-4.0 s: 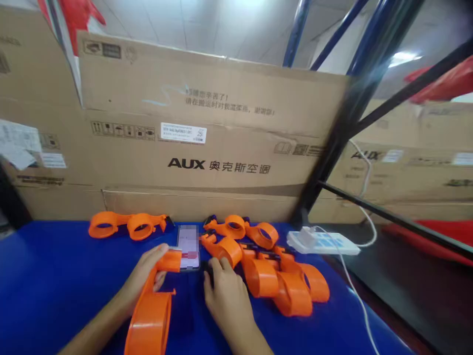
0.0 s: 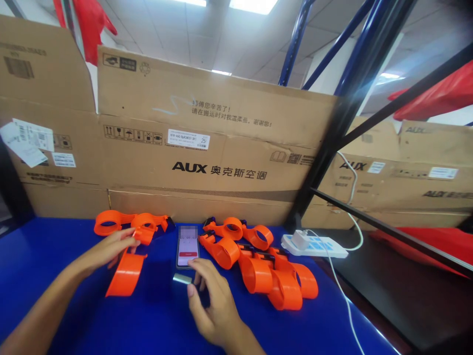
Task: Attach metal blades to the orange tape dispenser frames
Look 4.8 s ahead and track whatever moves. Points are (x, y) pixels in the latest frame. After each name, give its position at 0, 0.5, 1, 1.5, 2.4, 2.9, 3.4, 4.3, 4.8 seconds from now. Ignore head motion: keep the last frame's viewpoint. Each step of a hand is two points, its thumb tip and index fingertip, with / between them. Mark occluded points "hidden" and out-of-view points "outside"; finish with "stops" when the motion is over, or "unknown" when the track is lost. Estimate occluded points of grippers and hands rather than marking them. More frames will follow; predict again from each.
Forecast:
orange tape dispenser frame: (128, 266) (112, 279) stops
orange tape dispenser frame: (148, 223) (148, 223) (144, 224) (179, 243) (182, 288) (178, 297) (145, 272) (148, 274) (165, 285)
metal blade: hidden hidden hidden (205, 212) (187, 233) (185, 236) hidden hidden hidden
black plastic blade holder: hidden hidden hidden (203, 214) (187, 238) (185, 241) hidden hidden (176, 231)
blue plastic guard: hidden hidden hidden (199, 228) (195, 248) (191, 251) (157, 219) (166, 224) (183, 237)
left hand: (144, 240)/(140, 246) (136, 227)/(126, 227) (143, 227)/(137, 222) (170, 266)/(166, 260) (187, 237)/(189, 236) (184, 242)/(186, 236) (145, 219)/(156, 234) (157, 221)/(157, 235) (170, 226)/(172, 242)
right hand: (193, 289)/(188, 262) (202, 285)/(189, 276) (203, 282)/(191, 275) (208, 234)/(214, 217) (196, 250)/(192, 254) (196, 254)/(192, 266) (197, 262)/(196, 246) (177, 257)/(174, 238) (207, 237)/(202, 222)

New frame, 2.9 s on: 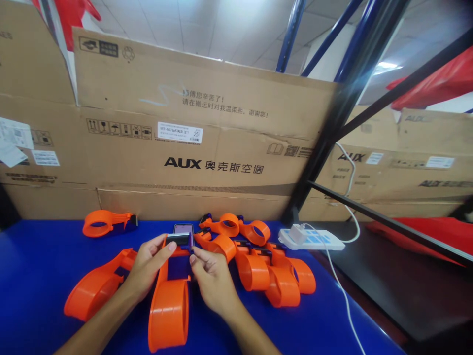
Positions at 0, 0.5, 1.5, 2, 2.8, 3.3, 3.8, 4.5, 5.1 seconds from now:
orange tape dispenser frame: (169, 301) (133, 276) (137, 278) (155, 287) (169, 303) (159, 306) (159, 309) (151, 308) (153, 302)
black plastic blade holder: (178, 240) hidden hidden (169, 230) (180, 244) (182, 244) (182, 244) (174, 245) (174, 243)
blue plastic guard: (185, 250) (148, 218) (158, 223) (176, 236) (187, 254) hidden hidden (210, 246) hidden
left hand: (176, 241)/(179, 235) (135, 218)/(147, 234) (148, 220)/(148, 235) (161, 225)/(165, 242) (178, 242)/(177, 245) (177, 239)/(177, 260) unknown
right hand: (189, 253)/(186, 266) (191, 261)/(191, 245) (169, 258)/(167, 237) (200, 236)/(195, 220) (188, 258)/(188, 231) (188, 260)/(186, 233) (190, 262)/(186, 233) (206, 245)/(195, 237) (207, 260)/(199, 250)

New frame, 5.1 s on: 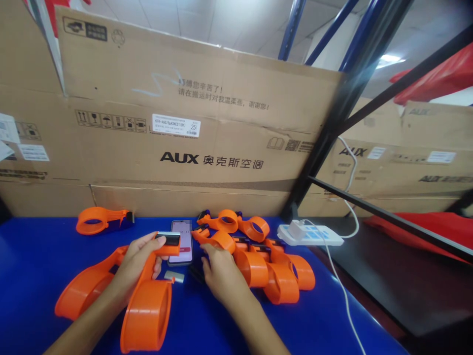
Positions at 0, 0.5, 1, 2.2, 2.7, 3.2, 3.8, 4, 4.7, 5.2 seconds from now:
orange tape dispenser frame: (148, 302) (164, 308) (131, 293) (132, 288) (150, 273) (160, 248) (131, 235) (127, 234) stops
orange tape dispenser frame: (97, 220) (97, 220) (97, 220) (97, 220) (97, 220) (97, 220) (97, 220) (111, 210) (91, 195) (188, 249)
metal blade: (169, 234) (175, 243) (155, 224) hidden (166, 314) stops
metal blade: hidden hidden hidden hidden hidden hidden hidden hidden (134, 188) (221, 217)
black plastic blade holder: (171, 241) (186, 253) (171, 284) (173, 307) (170, 296) (167, 284) stops
black plastic blade holder: hidden hidden hidden hidden hidden hidden hidden hidden (128, 189) (216, 220)
blue plastic guard: hidden hidden hidden hidden hidden hidden hidden hidden (124, 199) (220, 231)
left hand: (166, 235)/(164, 244) (180, 247)/(180, 250) (146, 224)/(154, 246) (141, 223)/(151, 236) (147, 223)/(158, 231) (173, 250)/(171, 225) (141, 230)/(141, 218) (126, 211)/(123, 205) (108, 192)/(96, 186) (181, 236)/(192, 229)
right hand: (205, 257)/(196, 247) (189, 257)/(183, 241) (175, 286)/(174, 281) (173, 308)/(175, 301) (162, 303)/(174, 240) (172, 283)/(180, 235) (190, 262)/(184, 244) (198, 254)/(191, 240) (215, 249)/(203, 237) (210, 234)/(216, 214)

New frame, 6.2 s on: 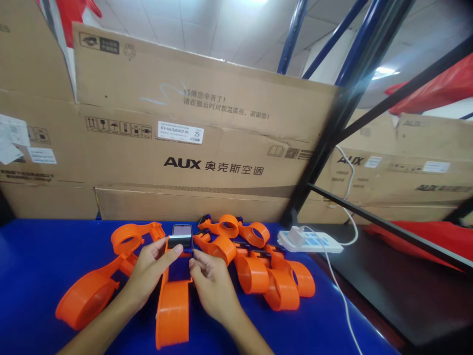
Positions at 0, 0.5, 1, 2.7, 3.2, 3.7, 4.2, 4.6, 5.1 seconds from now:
orange tape dispenser frame: (172, 301) (169, 303) hidden (155, 297) (174, 306) (167, 311) (166, 316) (186, 310) (175, 313)
metal blade: (180, 237) (178, 236) hidden (167, 230) (179, 242) (179, 243) stops
black plastic blade holder: (180, 243) (178, 241) hidden (167, 236) (180, 249) (183, 248) (182, 251) (181, 253) (178, 253)
blue plastic guard: (186, 253) (185, 252) hidden (170, 245) (186, 257) (187, 259) (188, 261) stops
right hand: (188, 258)/(184, 267) (191, 256)/(187, 268) (204, 248)/(203, 235) (190, 250)/(192, 229) (191, 261)/(191, 231) (187, 265)/(187, 236) (189, 267)/(184, 237) (192, 264)/(190, 239) (192, 265)/(187, 251)

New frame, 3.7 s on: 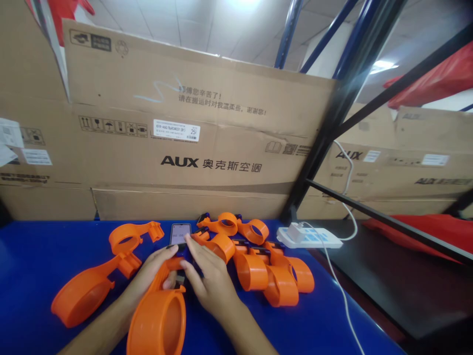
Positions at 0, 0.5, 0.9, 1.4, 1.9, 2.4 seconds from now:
orange tape dispenser frame: (158, 311) (155, 316) (172, 309) (169, 311) (158, 315) (155, 303)
metal blade: (177, 242) (178, 243) (178, 244) (175, 245) (176, 246) (167, 236)
black plastic blade holder: (181, 247) (180, 250) (179, 252) (176, 252) (175, 254) (167, 242)
blue plastic guard: (185, 257) (186, 259) (187, 261) (187, 261) (200, 255) (219, 258)
left hand: (179, 243)/(173, 267) (175, 246)/(159, 280) (183, 251)/(183, 252) (181, 251)/(184, 250) (177, 254)/(181, 253) (170, 240)/(172, 245)
right hand: (185, 264)/(184, 234) (187, 265)/(182, 235) (190, 263)/(188, 237) (190, 264)/(185, 249) (199, 253)/(193, 259) (216, 257)/(210, 254)

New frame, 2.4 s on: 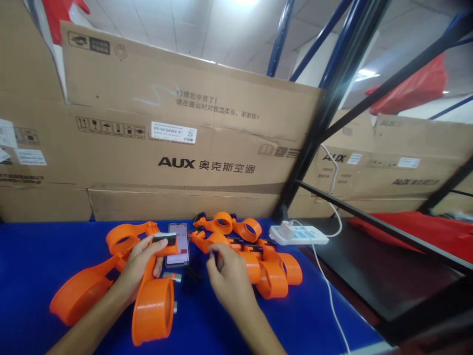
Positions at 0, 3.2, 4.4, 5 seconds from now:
orange tape dispenser frame: (154, 299) (118, 275) (166, 234) (114, 246)
metal blade: (165, 235) (190, 247) (171, 285) (171, 285)
black plastic blade holder: (166, 241) (161, 296) stops
left hand: (168, 239)/(169, 243) (137, 218)/(142, 221) (169, 238)/(164, 217) unknown
right hand: (212, 254)/(206, 252) (198, 249)/(196, 254) (174, 269)/(180, 237) (214, 240)/(216, 233)

